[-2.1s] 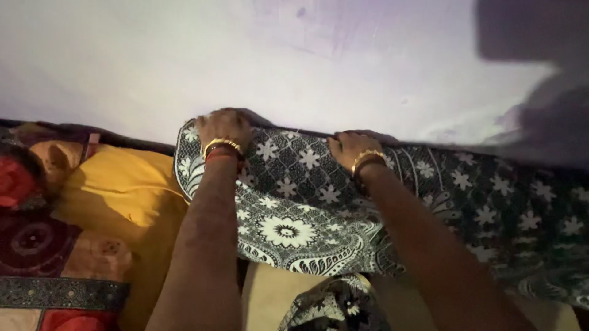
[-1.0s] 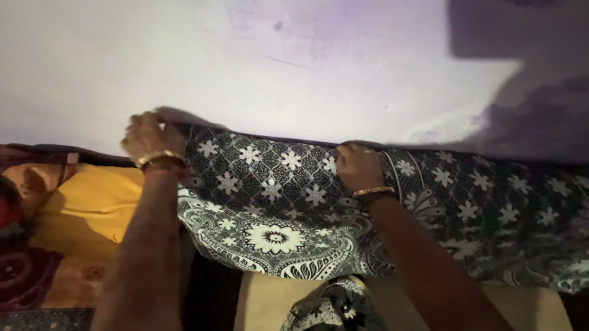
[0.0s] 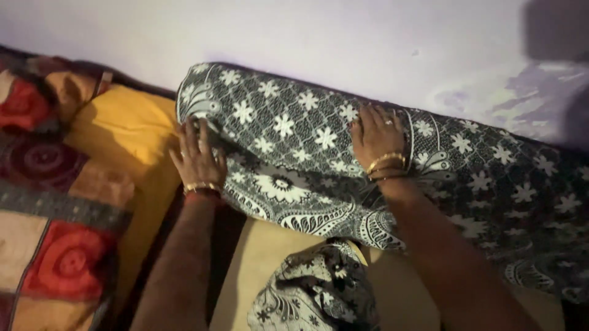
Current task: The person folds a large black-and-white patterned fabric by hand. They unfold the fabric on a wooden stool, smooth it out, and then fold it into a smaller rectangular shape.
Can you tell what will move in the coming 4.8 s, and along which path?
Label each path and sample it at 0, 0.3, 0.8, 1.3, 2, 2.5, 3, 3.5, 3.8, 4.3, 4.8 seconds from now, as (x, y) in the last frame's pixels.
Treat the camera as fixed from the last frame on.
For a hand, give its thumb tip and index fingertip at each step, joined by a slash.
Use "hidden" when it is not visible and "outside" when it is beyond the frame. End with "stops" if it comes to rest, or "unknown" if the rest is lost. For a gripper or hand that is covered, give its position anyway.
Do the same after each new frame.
black-and-white patterned fabric with yellow trim: (313, 290) (313, 290) (313, 290) (313, 290) (313, 290) (313, 290) (308, 326) outside outside outside outside
left hand: (223, 147)/(204, 121) (248, 257)/(229, 229) outside/(283, 302) outside outside outside outside outside outside unknown
right hand: (355, 123)/(363, 104) (341, 210)/(340, 182) (372, 312)/(365, 293) outside outside outside outside outside outside outside unknown

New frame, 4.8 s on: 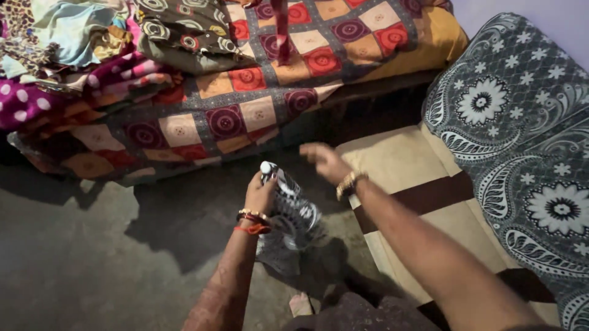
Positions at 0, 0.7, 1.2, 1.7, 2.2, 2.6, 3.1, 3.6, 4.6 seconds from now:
black-and-white patterned fabric with yellow trim: (287, 219) (327, 215) (328, 221) (320, 239) (331, 210) (325, 214) (333, 219) (362, 201) (350, 191)
small red cloth: (281, 32) (278, 57) stops
left hand: (274, 179)/(274, 172) (348, 187)/(330, 153) (309, 178)/(312, 175) (343, 178)/(343, 183) (331, 156)/(328, 162) (328, 168)/(328, 163) (312, 204)/(309, 202) (328, 217)/(333, 223) (378, 160)/(391, 165)
right hand: (318, 168)/(301, 149) (352, 188)/(352, 167) (377, 195)/(368, 179) (344, 202)/(344, 177) (370, 184)/(368, 181) (380, 184)/(372, 173) (382, 160)/(376, 158) (427, 151)/(418, 159) (366, 218)/(380, 199)

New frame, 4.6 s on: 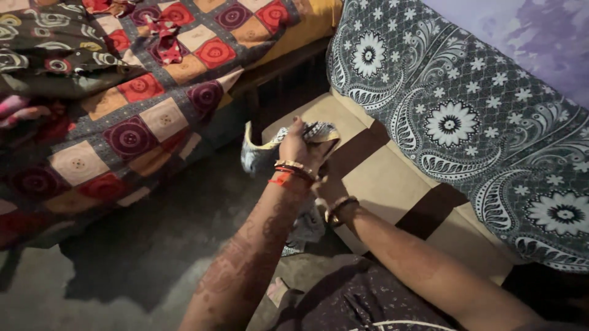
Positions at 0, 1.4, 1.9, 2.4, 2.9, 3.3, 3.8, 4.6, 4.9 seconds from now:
black-and-white patterned fabric with yellow trim: (285, 161) (291, 220) (288, 208) (289, 186) (289, 183) (273, 172) (286, 194) (278, 201) (277, 201)
left hand: (297, 121)/(310, 123) (299, 172)/(285, 133) (288, 150)/(287, 140) (257, 140)/(257, 132) (252, 126)/(254, 115) (173, 90)/(169, 80) (270, 153)/(252, 120) (280, 151)/(279, 144) (272, 151)/(270, 144)
right hand: (309, 181)/(316, 160) (294, 159)/(289, 149) (304, 163)/(305, 155) (321, 150)/(316, 146) (306, 157)/(313, 143) (365, 162)/(366, 158) (311, 146)/(312, 145) (298, 158)/(297, 151) (292, 162)/(297, 157)

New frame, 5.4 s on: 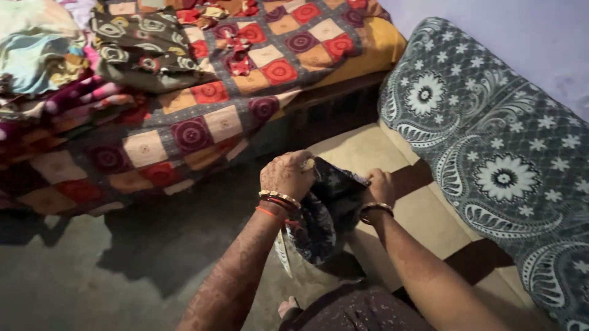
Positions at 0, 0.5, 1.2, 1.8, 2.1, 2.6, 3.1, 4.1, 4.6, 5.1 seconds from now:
black-and-white patterned fabric with yellow trim: (324, 210) (302, 197) (296, 223) (301, 186) (293, 177) (314, 188) (347, 214) (435, 283) (470, 278) (500, 277)
left hand: (310, 164)/(311, 156) (216, 139)/(212, 132) (319, 175)/(314, 160) (247, 119)/(247, 106) (228, 111)/(226, 100) (252, 135)/(248, 132) (284, 165)/(284, 158) (374, 206)/(374, 202) (431, 205)/(429, 203) (471, 199)/(473, 198)
right hand: (366, 180)/(368, 179) (395, 176)/(393, 169) (314, 165)/(309, 161) (354, 178)/(352, 175) (377, 185)/(374, 177) (415, 207)/(411, 196) (444, 249)/(440, 238) outside outside outside

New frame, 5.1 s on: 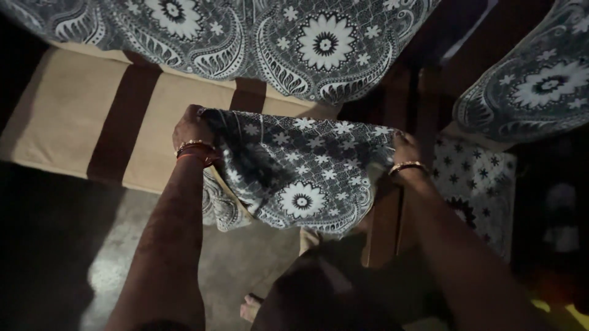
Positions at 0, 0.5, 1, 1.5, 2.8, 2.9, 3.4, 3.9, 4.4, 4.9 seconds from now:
black-and-white patterned fabric with yellow trim: (293, 173) (284, 151) (282, 134) (281, 131) (277, 138) (276, 139) (285, 140) (283, 139) (277, 133) (273, 134)
left hand: (200, 117)/(203, 112) (216, 89)/(215, 82) (274, 107)/(268, 94) (303, 171)/(300, 156) (279, 104)/(271, 87) (281, 107)/(270, 90) (287, 100)/(288, 90) (302, 102)/(308, 86) (308, 103)/(306, 93) (305, 100)/(301, 93)
right hand: (397, 132)/(391, 131) (372, 103)/(368, 104) (347, 117)/(356, 107) (328, 163)/(328, 149) (324, 107)/(332, 94) (325, 108)/(333, 97) (331, 115)/(335, 98) (321, 110)/(318, 92) (324, 107)/(327, 89) (319, 106)/(329, 94)

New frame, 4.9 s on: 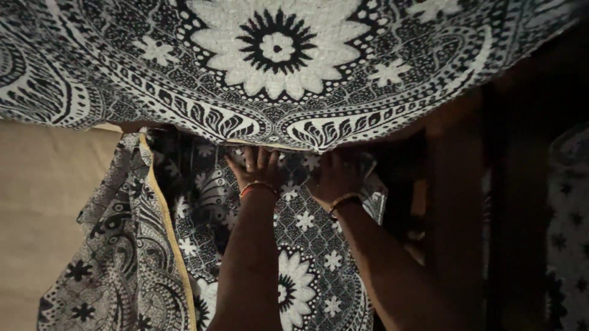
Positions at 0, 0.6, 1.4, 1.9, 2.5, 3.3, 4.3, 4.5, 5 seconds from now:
black-and-white patterned fabric with yellow trim: (225, 237) (237, 238) (230, 230) (232, 228) (231, 232) (210, 236) (242, 229) (256, 219) (245, 224)
left hand: (282, 168)/(275, 149) (282, 169)/(274, 150) (292, 172)/(284, 154) (291, 178)/(284, 150) (286, 175)/(279, 152) (271, 205)/(269, 175) (114, 270)/(114, 267) (58, 233)/(53, 233) (149, 289)/(152, 287)
right hand: (306, 178)/(324, 154) (332, 167)/(361, 150) (302, 192)/(298, 151) (290, 168)/(296, 155) (341, 163)/(366, 150) (268, 219)/(288, 186) (264, 200)/(288, 184) (265, 215)/(290, 183) (276, 202)/(289, 185)

